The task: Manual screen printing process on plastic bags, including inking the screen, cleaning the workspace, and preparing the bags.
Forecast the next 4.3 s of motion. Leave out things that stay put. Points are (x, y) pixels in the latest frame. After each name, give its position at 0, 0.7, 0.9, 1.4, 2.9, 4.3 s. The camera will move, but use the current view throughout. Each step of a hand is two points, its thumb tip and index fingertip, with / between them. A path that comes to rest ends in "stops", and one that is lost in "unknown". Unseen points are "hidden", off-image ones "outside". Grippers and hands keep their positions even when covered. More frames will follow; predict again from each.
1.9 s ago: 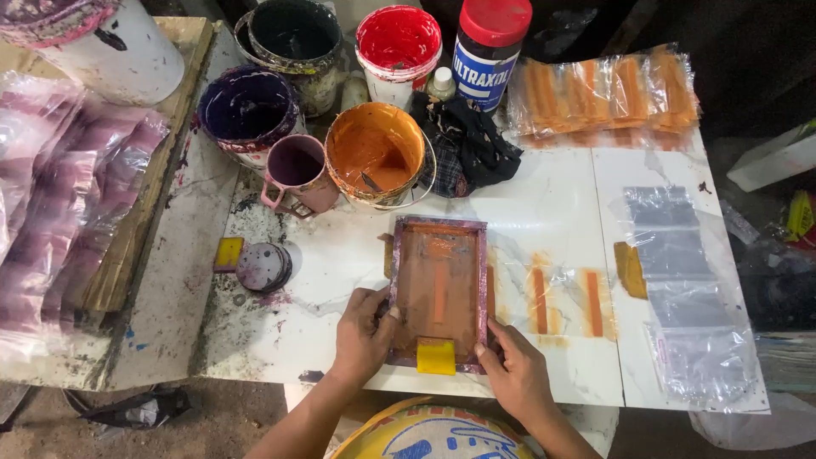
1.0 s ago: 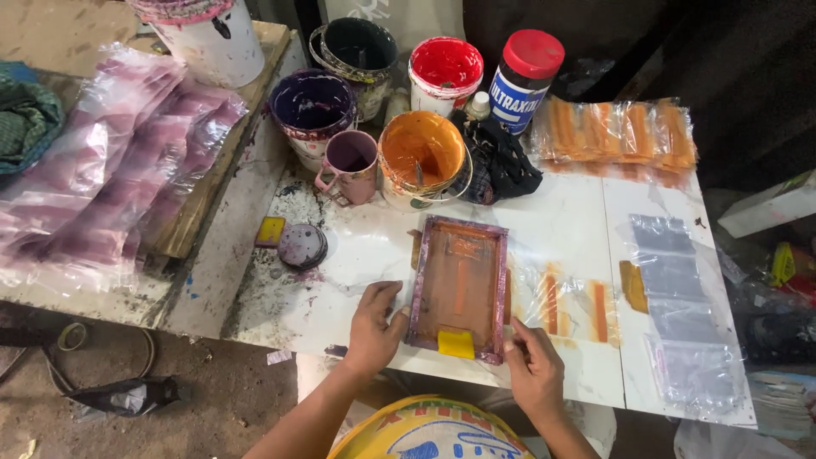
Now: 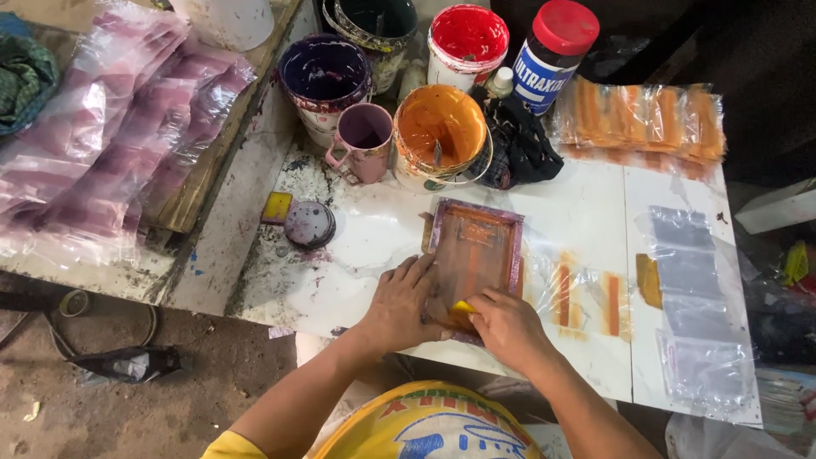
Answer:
yellow squeegee with orange ink: (465, 307) (455, 311) (471, 327) (500, 233) (474, 217) (477, 234)
right hand: (473, 314)/(470, 313) (465, 311)/(464, 314) (478, 324)/(483, 329) (505, 238)/(506, 239) (482, 224)/(482, 220) (475, 243)/(480, 237)

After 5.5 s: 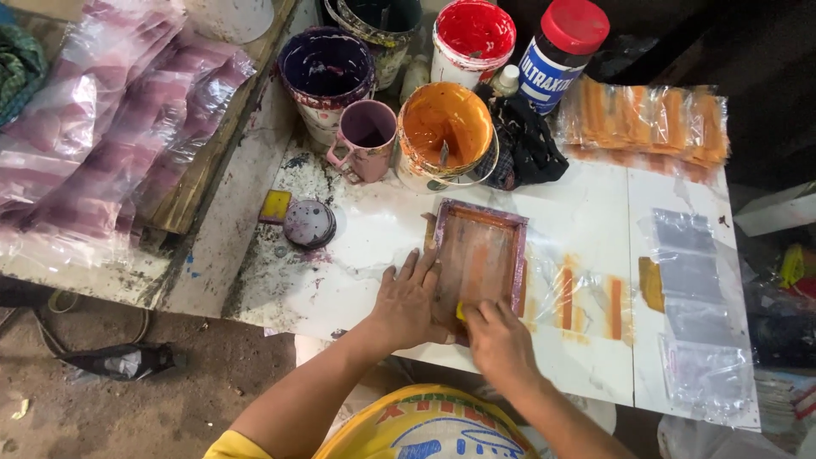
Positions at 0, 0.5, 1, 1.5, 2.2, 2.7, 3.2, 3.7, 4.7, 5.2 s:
yellow squeegee with orange ink: (463, 311) (487, 231) (479, 238) (458, 231) (480, 270) (488, 239) (471, 315) (476, 225) (489, 230) (480, 235)
right hand: (476, 321)/(463, 309) (492, 237)/(493, 233) (484, 246)/(484, 239) (462, 235)/(461, 233) (488, 275)/(480, 277) (495, 242)/(494, 245) (478, 325)/(470, 314) (483, 232)/(483, 230) (493, 236)/(497, 243) (483, 241)/(488, 245)

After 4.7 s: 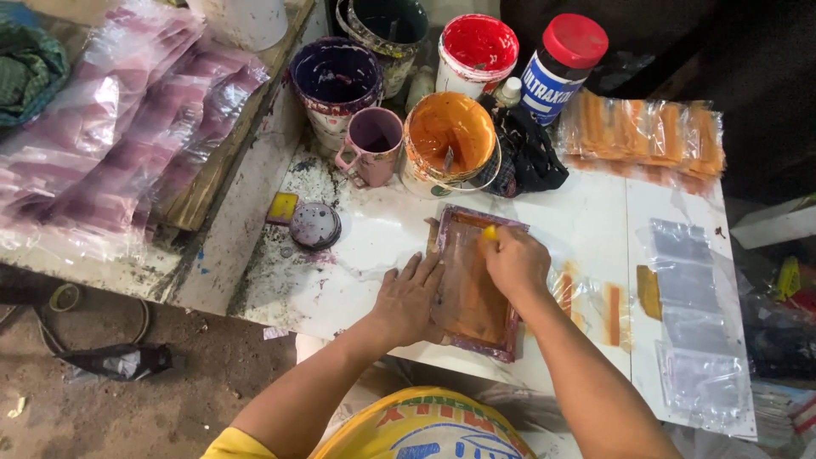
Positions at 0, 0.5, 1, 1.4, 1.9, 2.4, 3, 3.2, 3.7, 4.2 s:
yellow squeegee with orange ink: (488, 235) (479, 239) (478, 229) (462, 323) (489, 242) (485, 235) (466, 220) (463, 230) (449, 327) (494, 226)
right hand: (493, 241)/(496, 247) (482, 245)/(488, 249) (485, 234)/(486, 239) (479, 332)/(465, 322) (489, 253)/(497, 251) (488, 245)/(493, 243) (476, 227)/(474, 221) (470, 234)/(467, 235) (460, 328)/(462, 335) (499, 235)/(500, 230)

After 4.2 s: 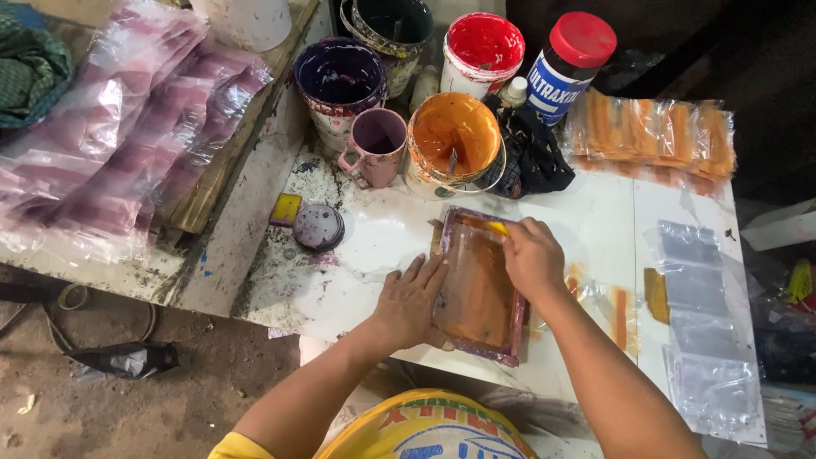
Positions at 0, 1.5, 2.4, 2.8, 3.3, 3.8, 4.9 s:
yellow squeegee with orange ink: (498, 228) (488, 249) (496, 233) (485, 303) (489, 274) (480, 238) (481, 245)
right hand: (503, 238)/(504, 232) (492, 257)/(497, 253) (504, 236)/(508, 241) (494, 314)/(495, 313) (489, 291)/(492, 290) (489, 242)/(489, 247) (487, 254)/(485, 248)

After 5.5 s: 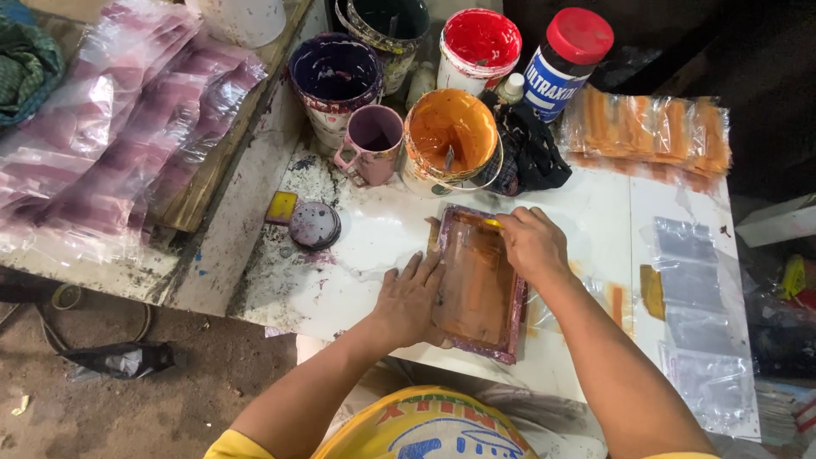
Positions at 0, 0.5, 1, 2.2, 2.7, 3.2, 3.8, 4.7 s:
yellow squeegee with orange ink: (492, 222) (491, 234) (470, 329) (474, 288) (459, 237) (451, 326) (475, 234) (496, 237)
right hand: (503, 227)/(499, 225) (500, 237)/(500, 245) (478, 338)/(474, 334) (472, 297)/(473, 290) (465, 241)/(463, 241) (458, 323)/(459, 329) (484, 239)/(482, 238) (497, 243)/(501, 242)

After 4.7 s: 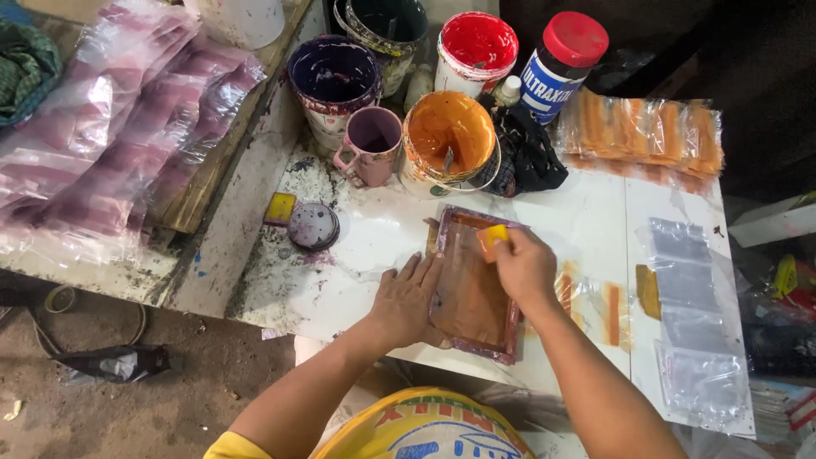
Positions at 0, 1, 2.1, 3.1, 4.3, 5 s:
yellow squeegee with orange ink: (493, 238) (486, 225) (496, 231) (479, 253) (484, 225) (465, 317)
right hand: (495, 244)/(498, 244) (495, 230)/(490, 232) (504, 237)/(501, 235) (481, 263)/(484, 257) (489, 233)/(492, 231) (468, 332)/(466, 328)

